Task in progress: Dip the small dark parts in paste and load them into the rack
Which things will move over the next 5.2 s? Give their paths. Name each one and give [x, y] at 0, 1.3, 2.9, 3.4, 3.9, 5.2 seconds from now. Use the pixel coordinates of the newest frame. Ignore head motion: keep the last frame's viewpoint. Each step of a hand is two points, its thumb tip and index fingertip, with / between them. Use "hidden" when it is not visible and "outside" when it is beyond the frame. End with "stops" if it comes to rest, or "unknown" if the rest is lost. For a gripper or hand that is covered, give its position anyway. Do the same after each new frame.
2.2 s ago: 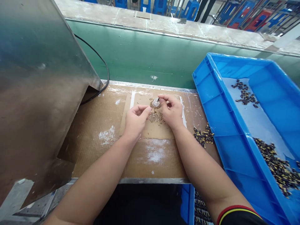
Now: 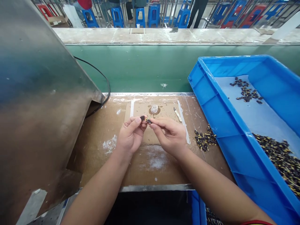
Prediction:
small black-and-yellow part: [149, 121] [150, 121] outside hidden hidden hidden
small dark brown piece: [142, 118] [148, 119] outside hidden hidden hidden
left hand: [142, 119]/[141, 120] [148, 122]/[147, 120] unknown
right hand: [153, 126]/[148, 121] [155, 124]/[149, 121] outside outside outside [251, 137]/[240, 121]

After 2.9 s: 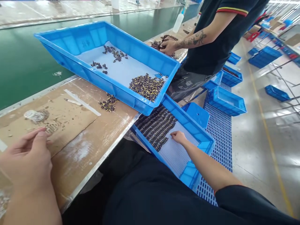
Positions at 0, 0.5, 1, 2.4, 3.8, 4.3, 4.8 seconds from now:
small black-and-yellow part: hidden hidden hidden hidden [79, 115] [44, 115] [29, 106]
right hand: [169, 135]/[170, 135] [166, 138]/[168, 136] [162, 137]/[167, 140] outside/[9, 83] [73, 114]/[80, 107] [40, 116]/[45, 108] [22, 105]/[33, 102]

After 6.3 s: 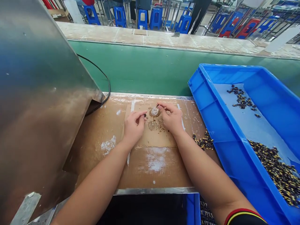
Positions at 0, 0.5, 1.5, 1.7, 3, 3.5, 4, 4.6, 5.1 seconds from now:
small black-and-yellow part: [157, 106] [158, 104] [155, 107] [155, 107] [157, 104] [158, 104] [159, 117] [159, 125] [157, 126]
small dark brown piece: [145, 115] [137, 112] [140, 112] [140, 112] [140, 112] [140, 112] [147, 118] [150, 120] [153, 123]
left hand: [143, 116]/[148, 113] [135, 111]/[138, 109] [140, 113]/[140, 109] [139, 113]/[140, 109] [139, 112]/[140, 109] [140, 112]/[140, 110] [149, 118]/[145, 118] [152, 122]/[148, 121] [154, 124]/[152, 124]
right hand: [160, 106]/[157, 103] [160, 104]/[158, 102] [158, 106]/[153, 104] [158, 106]/[153, 104] [159, 105]/[156, 102] [160, 104]/[157, 102] [160, 117]/[161, 117] [161, 129]/[160, 124] [159, 133]/[159, 127]

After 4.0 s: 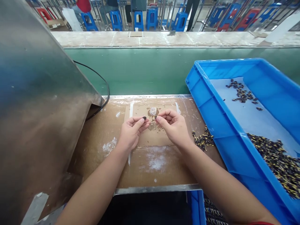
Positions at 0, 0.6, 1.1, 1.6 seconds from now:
small black-and-yellow part: [156, 117] [156, 124] stops
small dark brown piece: [144, 118] [147, 120] [150, 123] [150, 123]
left hand: [146, 118]/[143, 119] [149, 122]/[146, 121] [150, 123]/[149, 124] [151, 125]/[149, 124]
right hand: [156, 117]/[157, 116] [158, 128]/[156, 123] [156, 131]/[155, 126] [156, 130]/[155, 125]

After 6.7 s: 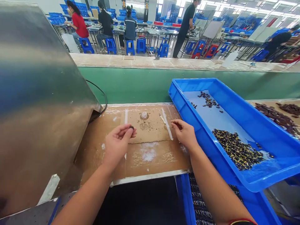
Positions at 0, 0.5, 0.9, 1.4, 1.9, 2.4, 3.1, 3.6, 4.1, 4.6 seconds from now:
small black-and-yellow part: [171, 122] [149, 106] [144, 110] [144, 111] [144, 111] [144, 110] [147, 118] [143, 123] stops
small dark brown piece: [132, 128] [133, 119] [134, 120] [134, 121] [134, 121] [134, 120] [135, 120] [138, 121] [139, 123] [139, 124]
left hand: [133, 130]/[131, 126] [135, 119]/[133, 117] [135, 120]/[135, 118] [134, 121]/[135, 118] [135, 121]/[136, 118] [135, 120]/[135, 118] [137, 120]/[135, 121] [138, 121]/[136, 122] [139, 123]/[138, 123] [139, 123]/[139, 123]
right hand: [172, 124]/[169, 123] [150, 108]/[148, 106] [147, 110]/[144, 109] [146, 110]/[143, 111] [146, 111]/[143, 111] [147, 110]/[143, 110] [149, 117]/[147, 116] [145, 127]/[144, 123] [144, 128]/[142, 127] [144, 128]/[142, 127]

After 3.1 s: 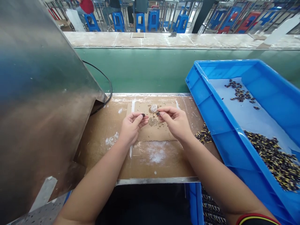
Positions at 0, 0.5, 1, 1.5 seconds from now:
small black-and-yellow part: [158, 114] [153, 120] [151, 122] [151, 122]
small dark brown piece: [143, 115] [146, 117] [147, 119] [148, 120]
left hand: [145, 115]/[142, 115] [147, 117]/[144, 117] [147, 119]/[146, 119] [148, 119]/[147, 119]
right hand: [161, 112]/[158, 110] [155, 125]/[154, 120] [154, 126]/[151, 125] [153, 126]/[151, 124]

